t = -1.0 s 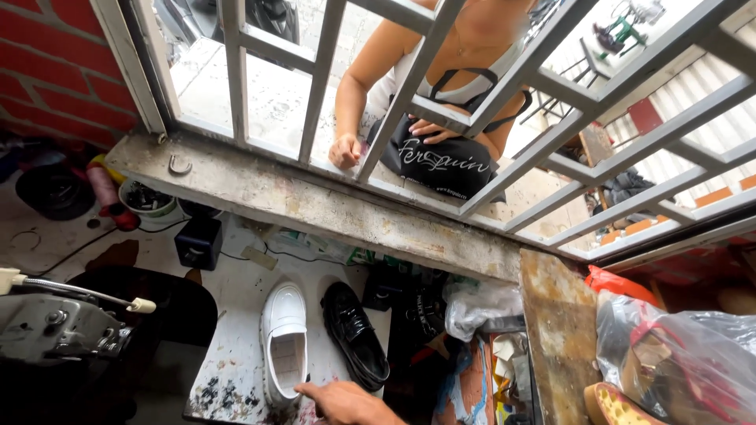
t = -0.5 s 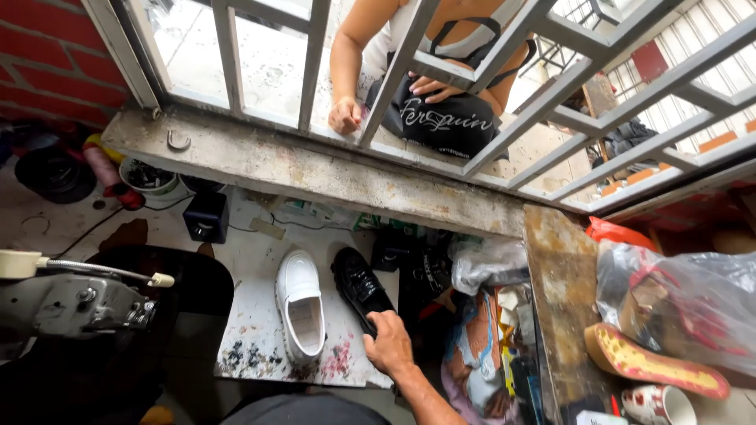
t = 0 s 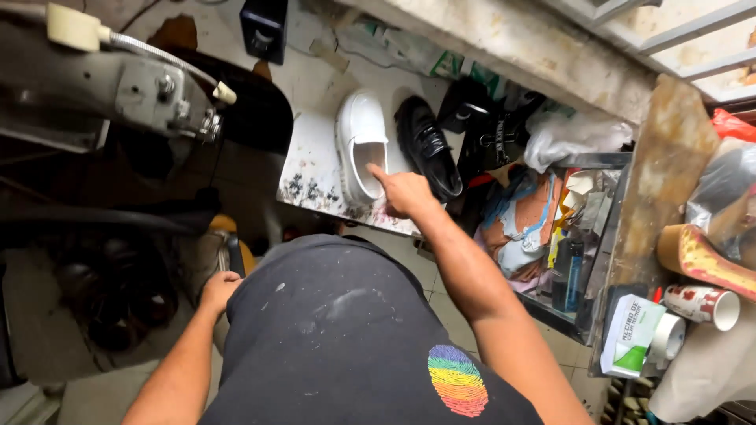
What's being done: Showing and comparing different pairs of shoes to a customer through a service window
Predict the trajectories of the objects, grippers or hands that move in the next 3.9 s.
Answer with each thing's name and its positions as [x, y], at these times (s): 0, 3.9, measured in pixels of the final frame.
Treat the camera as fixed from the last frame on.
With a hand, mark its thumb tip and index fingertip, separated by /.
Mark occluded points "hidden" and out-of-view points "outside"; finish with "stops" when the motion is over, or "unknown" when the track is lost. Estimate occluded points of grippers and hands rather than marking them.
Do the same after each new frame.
white chunky-soled loafer: [363, 146] [347, 151]
left hand: [249, 280]/[242, 277] [336, 199]/[318, 183]

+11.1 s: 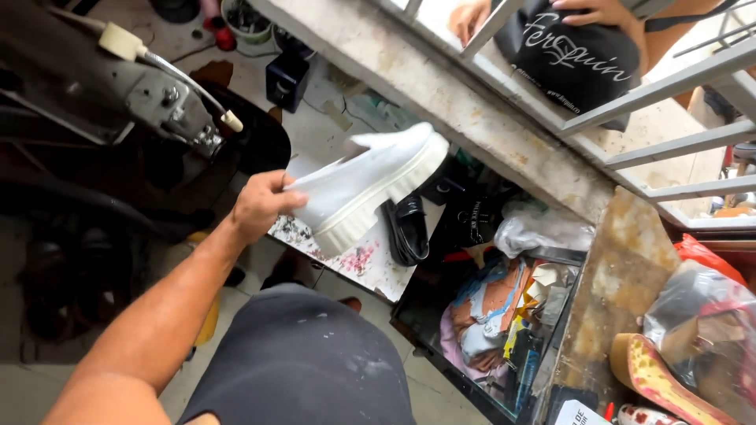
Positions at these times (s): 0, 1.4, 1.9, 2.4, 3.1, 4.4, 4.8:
white chunky-soled loafer: [366, 184] [384, 106] [388, 115] [425, 183] [382, 218] [407, 214] [431, 214]
left hand: [304, 196]/[298, 197] [347, 134]/[340, 131] [350, 157]/[336, 154] [375, 233]/[365, 229] [428, 219]/[463, 154] [307, 95]/[429, 34] [416, 245]/[420, 192]

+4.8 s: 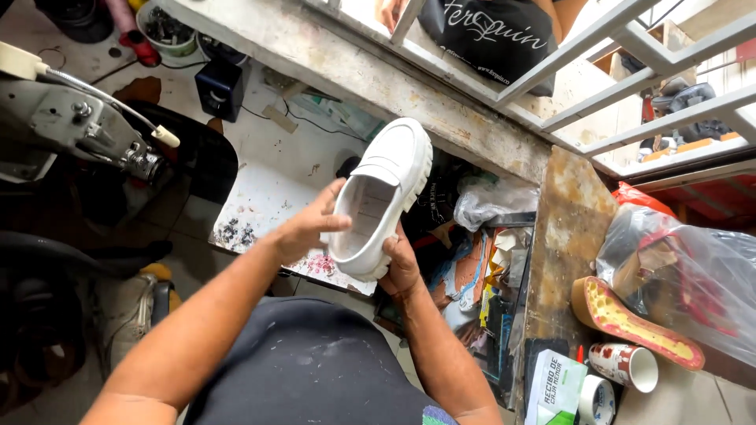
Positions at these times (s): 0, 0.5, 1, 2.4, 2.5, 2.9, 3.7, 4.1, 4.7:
white chunky-soled loafer: [382, 197] [292, 206] [310, 184] [318, 166] [315, 162] [316, 155] [260, 210] [260, 209] [263, 182]
black patent loafer: [364, 203] [364, 203] [364, 203] [364, 203] [364, 203] [364, 203] [377, 208] [390, 177] [392, 136]
left hand: [366, 225]/[367, 177] [269, 265]/[281, 229] [303, 241]/[307, 187] [278, 181]/[283, 137] [276, 175]/[282, 131] [275, 154]/[282, 121] [218, 205]/[231, 174] [205, 211]/[228, 168] [198, 191]/[214, 144]
right hand: [383, 239]/[381, 199] [420, 331]/[500, 233] [357, 230]/[399, 206] [388, 186]/[402, 181] [391, 179]/[404, 182] [419, 163]/[428, 150] [409, 229]/[413, 220] [458, 203]/[467, 188] [479, 171]/[489, 152]

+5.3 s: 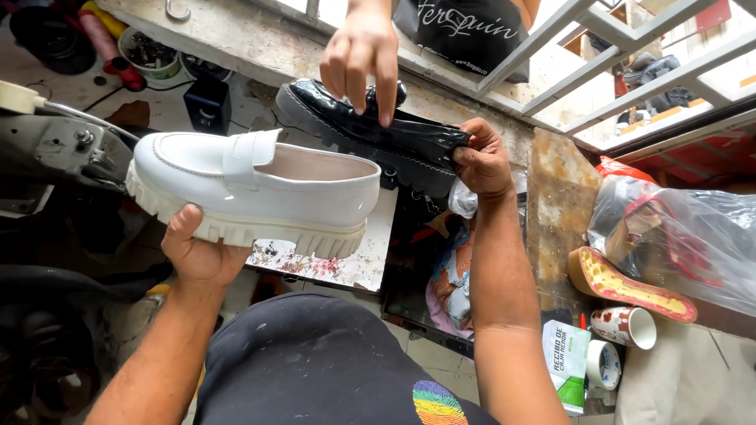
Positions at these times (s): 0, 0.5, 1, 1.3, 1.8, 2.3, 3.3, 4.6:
white chunky-soled loafer: [253, 191] [256, 190] [244, 189] [243, 188] [261, 182] [228, 192] [150, 256] [98, 260]
black patent loafer: [372, 133] [389, 169] [356, 237] [346, 242] stops
left hand: [190, 206]/[202, 157] [202, 204]/[203, 161] [184, 199]/[193, 163] [185, 200]/[193, 164] [218, 211]/[221, 171] [232, 260]/[192, 205] [237, 407]/[139, 343] outside/[55, 338]
right hand: [454, 154]/[462, 137] [422, 180]/[430, 165] [369, 250]/[371, 244] [362, 242]/[373, 217] [352, 206]/[348, 166] [342, 193]/[311, 158] [229, 137]/[182, 112] [262, 190]/[158, 144]

